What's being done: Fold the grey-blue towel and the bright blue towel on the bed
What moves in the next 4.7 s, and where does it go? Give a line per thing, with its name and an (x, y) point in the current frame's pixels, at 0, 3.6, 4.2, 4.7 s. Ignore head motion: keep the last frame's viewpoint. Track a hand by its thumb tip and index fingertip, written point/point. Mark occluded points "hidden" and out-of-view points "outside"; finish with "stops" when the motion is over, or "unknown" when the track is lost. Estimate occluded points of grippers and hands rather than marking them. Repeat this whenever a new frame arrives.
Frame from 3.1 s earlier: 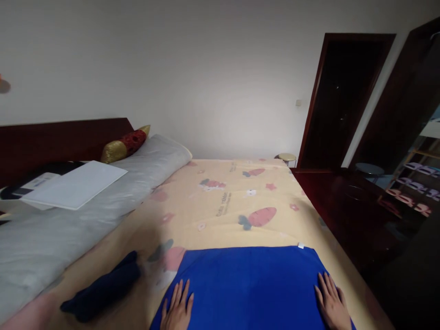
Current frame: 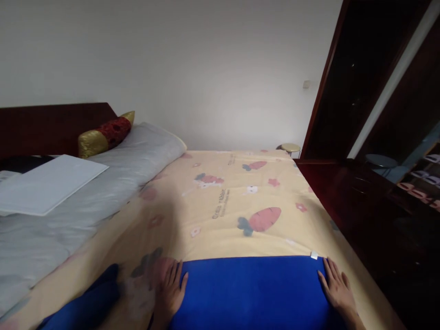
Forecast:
left hand: (184, 274)/(180, 261) (224, 319)/(222, 297) (185, 301)/(185, 281) (211, 274)/(212, 258)

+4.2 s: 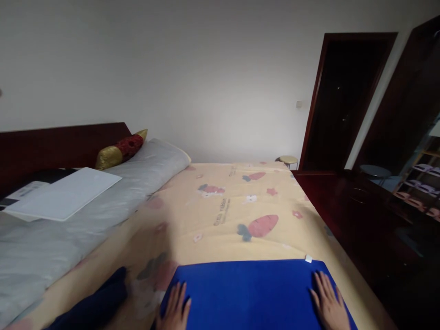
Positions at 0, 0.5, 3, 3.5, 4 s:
bright blue towel: (252, 299) (252, 299) (248, 302) (255, 256) (241, 281)
left hand: (186, 302)/(187, 283) (211, 276)/(212, 262) (242, 244)/(245, 244) (201, 215)/(201, 211) unknown
right hand: (309, 293)/(315, 274) (288, 279)/(288, 262) unknown

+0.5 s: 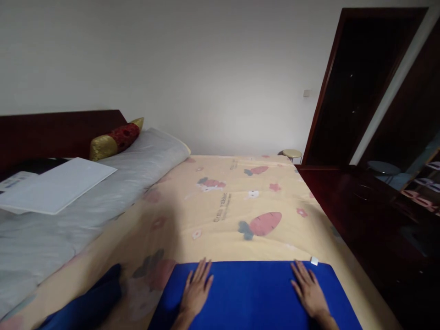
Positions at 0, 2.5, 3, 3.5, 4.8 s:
bright blue towel: (254, 299) (249, 304) (261, 267) (244, 301) outside
left hand: (211, 276)/(212, 261) (243, 245)/(247, 244) (198, 220)/(198, 214) unknown

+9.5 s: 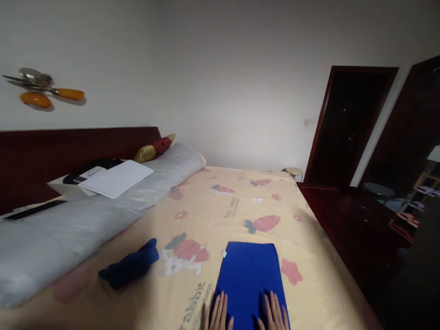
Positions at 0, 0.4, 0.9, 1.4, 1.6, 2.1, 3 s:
left hand: (231, 313)/(231, 295) (242, 303)/(245, 286) (239, 298)/(245, 280) (227, 285)/(229, 271) (238, 280)/(243, 265) (236, 254)/(235, 242) (244, 253)/(246, 243)
right hand: (255, 313)/(260, 294) (251, 306)/(252, 289) (251, 300)/(252, 283) (264, 290)/(270, 277) (251, 284)/(250, 269) (264, 255)/(270, 245) (252, 255)/(253, 246)

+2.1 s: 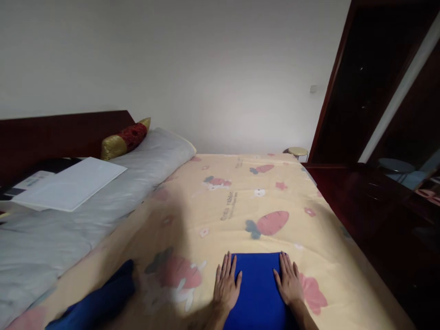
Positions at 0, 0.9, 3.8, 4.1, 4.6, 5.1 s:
bright blue towel: (257, 291) (257, 291) (261, 309) (260, 309) (260, 303) (260, 300)
left hand: (238, 273)/(235, 256) (247, 271)/(249, 256) outside outside outside outside
right hand: (274, 271)/(280, 255) (258, 275)/(259, 260) outside outside outside outside

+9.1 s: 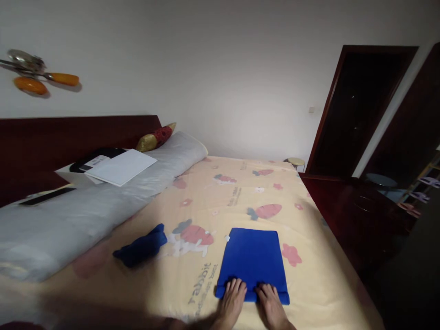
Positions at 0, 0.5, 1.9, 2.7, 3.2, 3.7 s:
left hand: (241, 289)/(245, 285) (249, 292)/(253, 286) (236, 283)/(240, 267) (230, 300)/(243, 289) (222, 284)/(229, 284) (238, 280)/(245, 272)
right hand: (263, 302)/(254, 290) (257, 299)/(250, 289) (268, 287)/(267, 272) (275, 304)/(267, 294) (279, 285)/(274, 285) (259, 290)/(249, 279)

